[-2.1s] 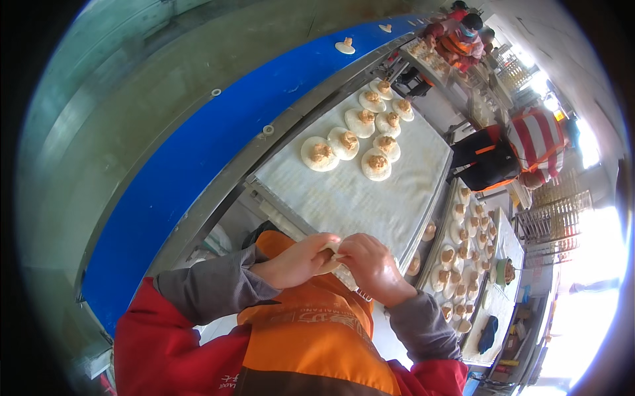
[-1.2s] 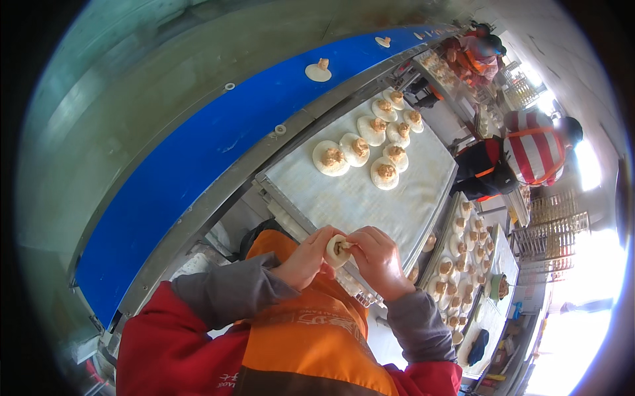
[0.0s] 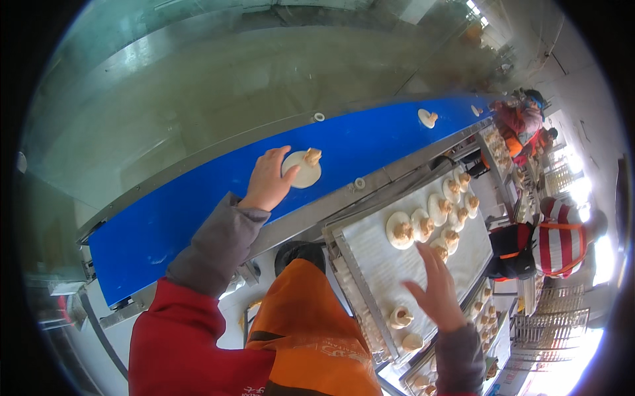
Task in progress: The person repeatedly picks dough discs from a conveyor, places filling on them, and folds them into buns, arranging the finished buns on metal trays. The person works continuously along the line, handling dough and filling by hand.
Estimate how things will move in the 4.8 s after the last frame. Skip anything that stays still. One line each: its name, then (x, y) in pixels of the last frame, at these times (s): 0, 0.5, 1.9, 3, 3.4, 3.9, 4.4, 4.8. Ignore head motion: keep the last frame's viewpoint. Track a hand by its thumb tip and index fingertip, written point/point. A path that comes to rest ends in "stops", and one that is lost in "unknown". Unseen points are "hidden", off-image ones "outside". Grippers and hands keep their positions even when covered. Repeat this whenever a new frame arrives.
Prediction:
dough disc with filling: (302, 168) (242, 185) (179, 261) (374, 250) stops
dough disc with filling: (427, 118) (427, 118) (285, 167) (416, 269) (406, 271) stops
round dough disc: hidden (437, 139) (437, 139) (437, 139) (437, 139) (316, 164) (258, 193) (349, 258)
lump of brown filling: hidden hidden (446, 136) (446, 136) (446, 136) (446, 136) (310, 187) (374, 272)
left hand: (295, 168)/(287, 148) (234, 204)/(240, 188) (162, 287)/(162, 246) (371, 251)/(379, 238) (372, 251)/(384, 235) (308, 165)/(298, 147) (244, 189)/(242, 177) (314, 240)/(325, 234)
right hand: (405, 283)/(419, 245) (410, 151)/(410, 138) (271, 181)/(273, 157) (405, 271)/(414, 255) (404, 272)/(410, 257) (356, 170)/(359, 157) (289, 196)/(287, 186) (329, 276)/(328, 250)

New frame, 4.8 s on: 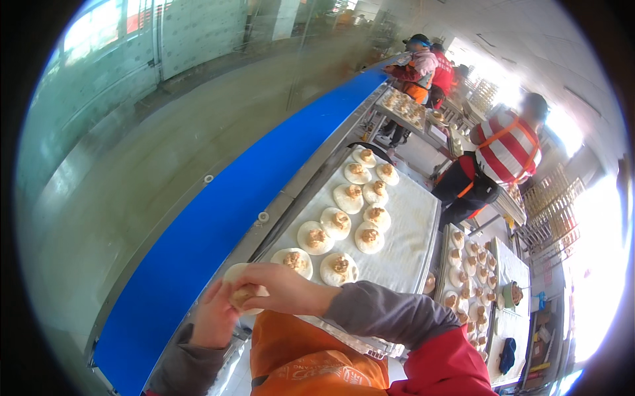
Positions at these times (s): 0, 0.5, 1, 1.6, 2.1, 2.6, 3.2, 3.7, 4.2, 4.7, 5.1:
round dough disc: (244, 288) (382, 270) (375, 286) stops
lump of brown filling: (243, 293) (383, 272) (374, 285) stops
dark blue cloth: (507, 355) (507, 355) (507, 355) (507, 355) (505, 350) (503, 362) (504, 389) (517, 357) hidden hidden hidden
left hand: (230, 285)/(240, 276) (367, 279)/(372, 253) (328, 307)/(333, 298) (431, 378)/(423, 381) (457, 367)/(451, 369) (466, 370)/(460, 372) (493, 391)/(511, 381) (451, 385)/(473, 370) (298, 262)/(315, 245) (288, 173)/(299, 172) (290, 133)/(290, 140)
right hand: (249, 309)/(237, 288) (385, 273)/(382, 250) (397, 284)/(404, 263) (441, 394)/(443, 393) (500, 359)/(511, 357) (512, 366)/(508, 367) outside/(487, 392) (518, 362)/(522, 361) (506, 320)/(509, 312) (470, 262)/(467, 256) (474, 260)/(469, 255)

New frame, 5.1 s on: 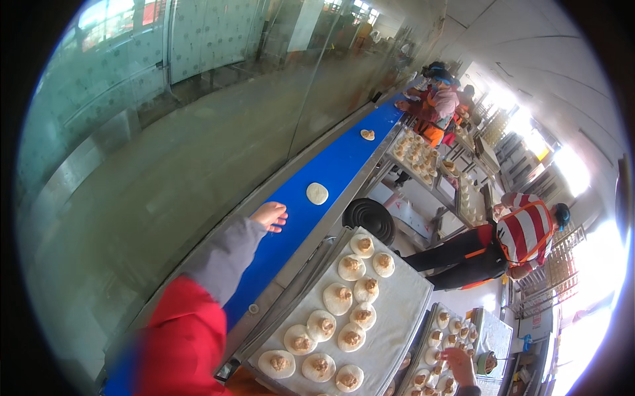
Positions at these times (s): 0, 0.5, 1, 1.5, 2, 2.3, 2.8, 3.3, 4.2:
round dough disc: (316, 193) (292, 216) (267, 245) (277, 206) (289, 173) (278, 199) (214, 232) (175, 292) (233, 298)
dough disc with filling: (367, 135) (367, 135) (367, 135) (367, 135) (367, 135) (367, 135) (266, 259) (225, 301) (347, 349)
left hand: (286, 208)/(286, 211) (295, 220)/(283, 211) (263, 264)/(262, 256) (267, 234)/(273, 233) (294, 195)/(294, 188) (286, 228)/(285, 213) (228, 258)/(225, 252) (184, 311)/(184, 305) (196, 306)/(206, 300)
right hand: (448, 357)/(445, 352) (439, 358)/(435, 353) (422, 335)/(418, 330) (382, 283)/(376, 278) (347, 282)/(341, 276) (326, 251)/(321, 246) (241, 263)/(243, 246) (220, 296)/(219, 287) (344, 360)/(347, 337)

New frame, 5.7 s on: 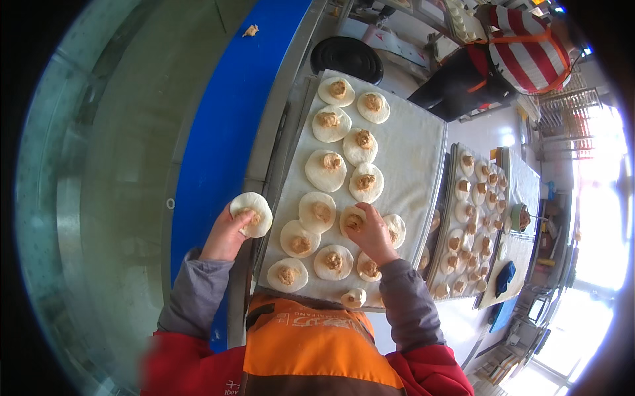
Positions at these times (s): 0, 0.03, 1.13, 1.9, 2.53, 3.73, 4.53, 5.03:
round dough disc: (250, 215) (249, 215) (240, 228) (257, 232) hidden hidden (325, 287) (325, 287)
dough disc with filling: (354, 222) (354, 222) hidden (335, 221) (338, 216) stops
plain dough disc: hidden hidden (261, 37) (261, 37) (261, 37) (181, 294) hidden hidden
plain dough disc: hidden hidden (288, 3) (288, 3) (288, 3) (196, 263) hidden hidden
dough disc with filling: hidden hidden hidden hidden hidden (228, 114) (228, 114) (200, 262)
left hand: (250, 213)/(252, 200) (249, 214)/(251, 201) (237, 227)/(241, 211) (258, 233)/(261, 216) (333, 303)/(340, 290) (175, 296)/(170, 279) (182, 246)/(176, 235) (210, 260)/(198, 250)
right hand: (347, 229)/(357, 203) (347, 231)/(355, 204) (324, 212)/(336, 195) (332, 230)/(323, 211) (331, 269)/(337, 246) (202, 265)/(196, 250) (495, 249)/(498, 242) (354, 179)/(343, 165)

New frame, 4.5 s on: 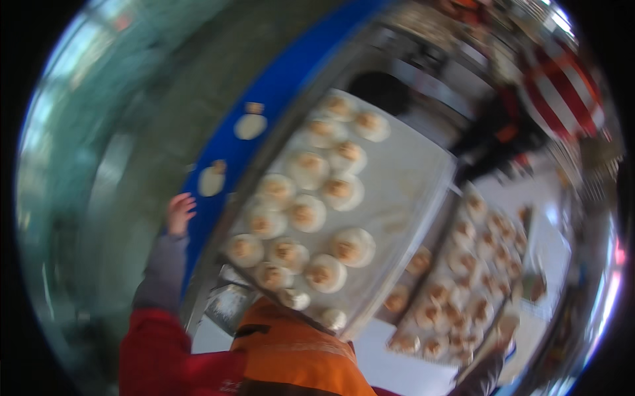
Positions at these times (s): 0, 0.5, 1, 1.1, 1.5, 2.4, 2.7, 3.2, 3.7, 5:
dough disc with filling: (353, 247) (353, 247) (353, 247) (353, 247) (353, 247) (353, 247) (352, 246) (340, 231) (332, 232) (332, 232)
dough disc with filling: (211, 180) (195, 220) (183, 269) (182, 275) (174, 306) (314, 239) (330, 211) (258, 212) (357, 271) hidden
dough disc with filling: (251, 125) (251, 125) (218, 219) (213, 227) (177, 260) (383, 212) stops
dough disc with filling: hidden hidden hidden hidden (319, 30) (319, 30) (319, 30) (319, 30) (319, 30) (206, 226)
left hand: (186, 202)/(187, 194) (204, 226)/(198, 212) (185, 280)/(177, 268) (184, 284)/(175, 271) (177, 314)/(169, 301) (314, 247)/(320, 225) (331, 217)/(331, 195) (257, 214)/(260, 194) (349, 281)/(360, 254) (202, 219)/(199, 210)
right hand: (499, 320)/(505, 313) (330, 183)/(324, 169) (211, 218)/(210, 212) (210, 226)/(208, 219) (180, 272)/(179, 263) (382, 221)/(399, 202) (348, 250)/(370, 238) (336, 241)/(353, 224) (365, 287)/(364, 262) (231, 159)/(238, 146)

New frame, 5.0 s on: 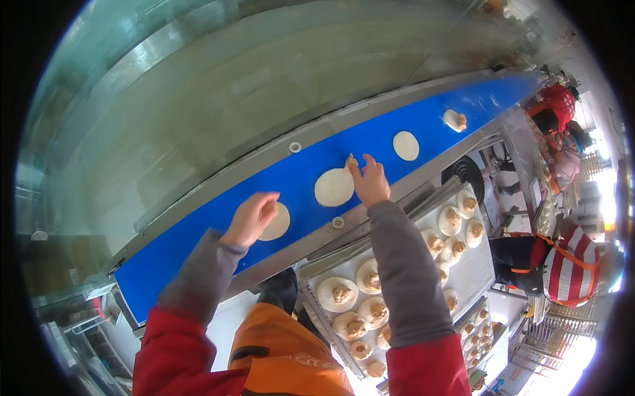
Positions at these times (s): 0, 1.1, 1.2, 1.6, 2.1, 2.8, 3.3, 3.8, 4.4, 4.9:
dough disc with filling: (272, 221) (324, 309) (388, 319) (428, 331) hidden hidden (426, 329) stops
dough disc with filling: (334, 187) (376, 283) (446, 295) (465, 291) stops
round dough disc: (406, 146) (406, 146) (406, 146) (406, 146) (192, 261) (204, 256) (258, 275) (378, 293) (376, 293) (430, 278)
dough disc with filling: (454, 121) (454, 121) (454, 121) (454, 121) (277, 208) (313, 256) (359, 312) (457, 274) (465, 274) (479, 281)
left hand: (274, 212)/(277, 201) (283, 304)/(291, 280) (369, 322)/(376, 302) (417, 336)/(431, 321) (188, 259)/(179, 243) (229, 269)/(211, 255) (275, 290)/(272, 271) (414, 305)/(415, 291) (413, 305)/(410, 290) (467, 301)/(467, 280)
right hand: (350, 171)/(361, 161) (368, 302)/(368, 278) (437, 300)/(437, 288) (467, 282)/(476, 274) (281, 216)/(287, 192) (223, 269)/(225, 261) (343, 313)/(335, 295) (453, 270)/(456, 255) (453, 275)/(460, 261) (441, 296)/(447, 280)

